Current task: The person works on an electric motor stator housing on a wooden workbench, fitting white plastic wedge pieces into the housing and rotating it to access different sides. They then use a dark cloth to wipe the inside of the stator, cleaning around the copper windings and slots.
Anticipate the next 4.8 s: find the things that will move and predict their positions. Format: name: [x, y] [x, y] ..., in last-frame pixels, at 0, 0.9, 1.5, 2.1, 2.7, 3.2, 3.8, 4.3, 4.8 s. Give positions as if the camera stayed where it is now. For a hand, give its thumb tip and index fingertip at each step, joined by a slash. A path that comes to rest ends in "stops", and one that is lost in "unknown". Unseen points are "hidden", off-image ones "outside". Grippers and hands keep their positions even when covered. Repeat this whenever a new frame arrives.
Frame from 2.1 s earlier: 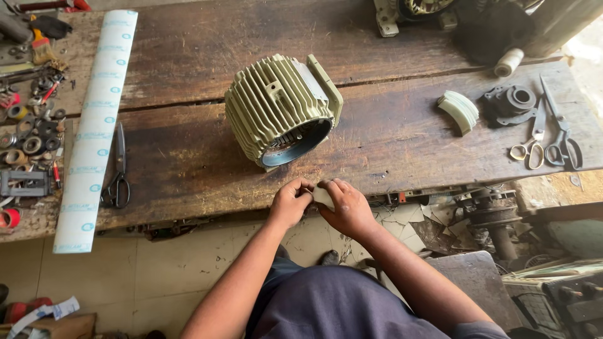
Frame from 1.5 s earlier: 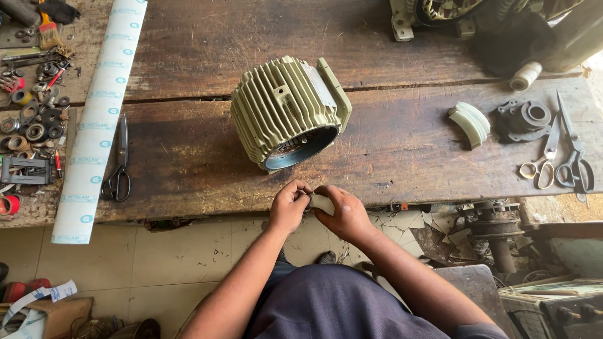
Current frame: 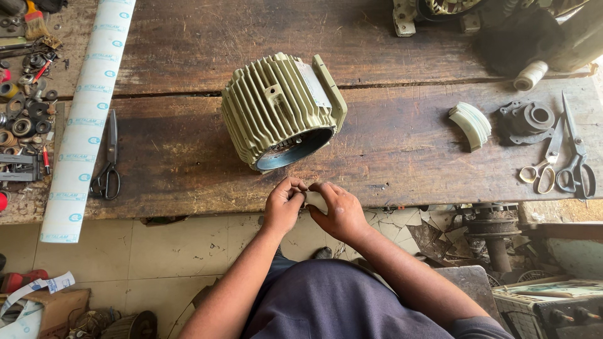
white plastic insulation strip: [316, 200] [316, 200] [314, 206] [291, 186] [299, 214] [302, 214] [308, 209] [305, 208] [306, 205]
left hand: [302, 193]/[305, 189] [303, 201]/[305, 192] [301, 203]/[304, 197] [283, 207]/[280, 202] [291, 211]/[290, 206] [295, 210]/[294, 208] [296, 214]/[298, 210] [296, 204]/[298, 203] [294, 199]/[294, 198]
right hand: [312, 210]/[314, 189] [310, 209]/[313, 192] [309, 215]/[310, 197] [314, 199]/[328, 175] [312, 218]/[305, 207] [302, 228]/[299, 207] [308, 222]/[304, 199] [305, 222]/[300, 200] [302, 218]/[298, 195]

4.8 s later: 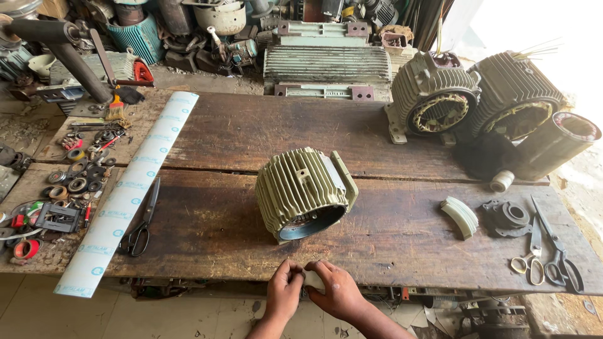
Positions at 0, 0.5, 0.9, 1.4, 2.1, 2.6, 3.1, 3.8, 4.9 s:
white plastic insulation strip: [313, 280] [311, 279] [315, 273] [315, 277] [306, 275] [312, 279] [312, 280] [310, 275] [319, 237]
left hand: [301, 273]/[301, 273] [300, 272]/[303, 271] [300, 273]/[304, 265] [303, 275]/[304, 268] [298, 273]/[300, 273] [301, 272]/[303, 270] [299, 274]/[302, 273] [302, 270]/[306, 265] [292, 283]/[291, 276]
right hand: [310, 291]/[308, 267] [307, 288]/[308, 269] [312, 281]/[313, 264] [311, 285]/[312, 268] [309, 282]/[309, 267] [308, 291]/[312, 267] [306, 287]/[311, 270] [306, 278]/[312, 267] [315, 231]/[318, 229]

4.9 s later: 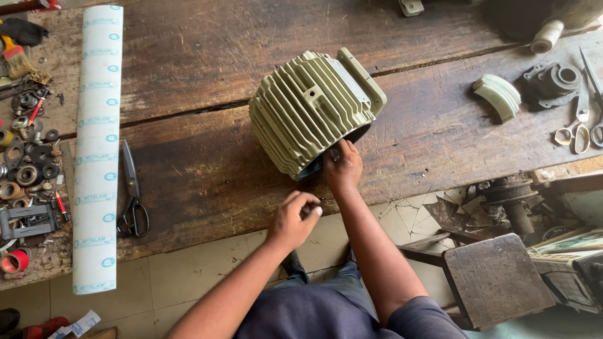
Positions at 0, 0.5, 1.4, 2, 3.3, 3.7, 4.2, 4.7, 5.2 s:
white plastic insulation strip: [334, 154] [333, 156] [330, 160] [331, 161] [326, 146] [325, 146] [325, 143] hidden hidden
left hand: [319, 210]/[316, 203] [291, 194]/[300, 170] [302, 192]/[303, 175] [302, 195]/[302, 177] [299, 194]/[296, 169] [303, 194]/[295, 167] [306, 192]/[296, 164] [306, 193]/[301, 167] [307, 195]/[302, 171]
right hand: [329, 149]/[332, 145] [326, 149]/[331, 150] [324, 158]/[332, 147] [326, 163]/[334, 155] [320, 158]/[329, 156] [330, 159]/[332, 157] [331, 149]/[337, 145] [330, 144]/[331, 141] [334, 147]/[333, 143]

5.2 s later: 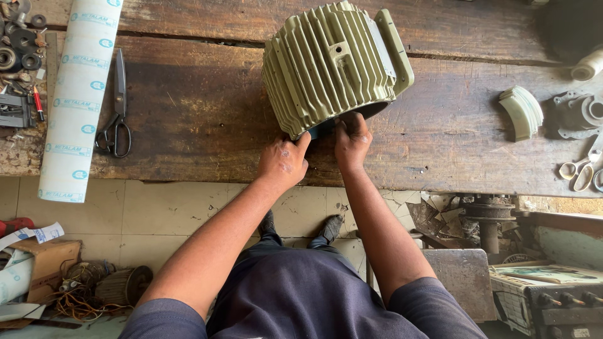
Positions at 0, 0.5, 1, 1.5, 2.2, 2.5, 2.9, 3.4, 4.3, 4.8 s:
green finned motor stator housing: [335, 70] [335, 70] [335, 70] [335, 70] [335, 70] [335, 73] [327, 93] [324, 90] [316, 97] [276, 127]
left hand: [301, 161]/[302, 136] [301, 161]/[303, 136] [299, 160]/[302, 137] [300, 158]/[302, 133] [283, 89]/[260, 34] [292, 95]/[282, 43] [326, 194]/[296, 146] [296, 151]/[300, 144] [287, 125]/[289, 126] [253, 136]/[255, 125]
right hand: [342, 120]/[341, 115] [340, 115]/[342, 112] [340, 116]/[342, 113] [339, 112]/[341, 111] [318, 140]/[334, 126] [296, 134]/[324, 118] [373, 139]/[377, 129] [402, 97]/[393, 100] [396, 74]/[379, 79] [324, 150]/[320, 140]

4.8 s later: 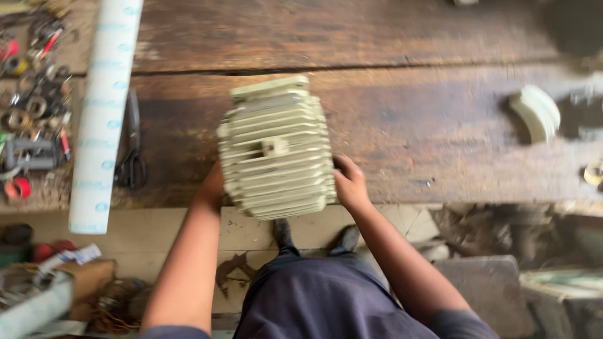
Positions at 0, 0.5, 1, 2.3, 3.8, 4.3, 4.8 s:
green finned motor stator housing: [276, 149] [256, 154] [247, 158] [291, 147] [344, 144] [341, 143] [318, 145]
left hand: [258, 158]/[260, 146] [254, 145]/[255, 138] [246, 148]/[247, 144] [263, 160]/[266, 161] [298, 157]/[300, 158] [295, 157]/[298, 158] [278, 158]/[281, 153]
right hand: [328, 167]/[324, 156] [309, 176]/[303, 156] [305, 182]/[298, 157] [322, 145]/[315, 147] [346, 129]/[337, 132] [344, 133]/[335, 136] [326, 139]/[318, 142]

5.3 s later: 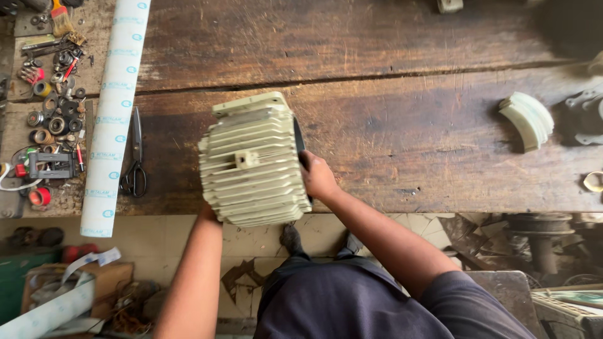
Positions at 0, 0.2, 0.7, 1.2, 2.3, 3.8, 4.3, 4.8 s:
green finned motor stator housing: [254, 160] [247, 162] [244, 165] [253, 162] [281, 100] stops
white plastic insulation strip: hidden hidden hidden hidden hidden [522, 114] [453, 143] [327, 209]
left hand: [241, 162]/[247, 160] [236, 154]/[242, 151] [222, 150]/[227, 145] [273, 194]/[206, 194] [313, 187]/[316, 182] [357, 211]/[355, 216] [357, 210]/[361, 211] [317, 202]/[322, 205]
right hand: [296, 162]/[296, 156] [294, 167]/[292, 165] [287, 169]/[289, 167] [274, 112]/[274, 91] [322, 189]/[324, 182] [538, 137]/[543, 133] [473, 165]/[479, 173] [325, 230]/[333, 199]

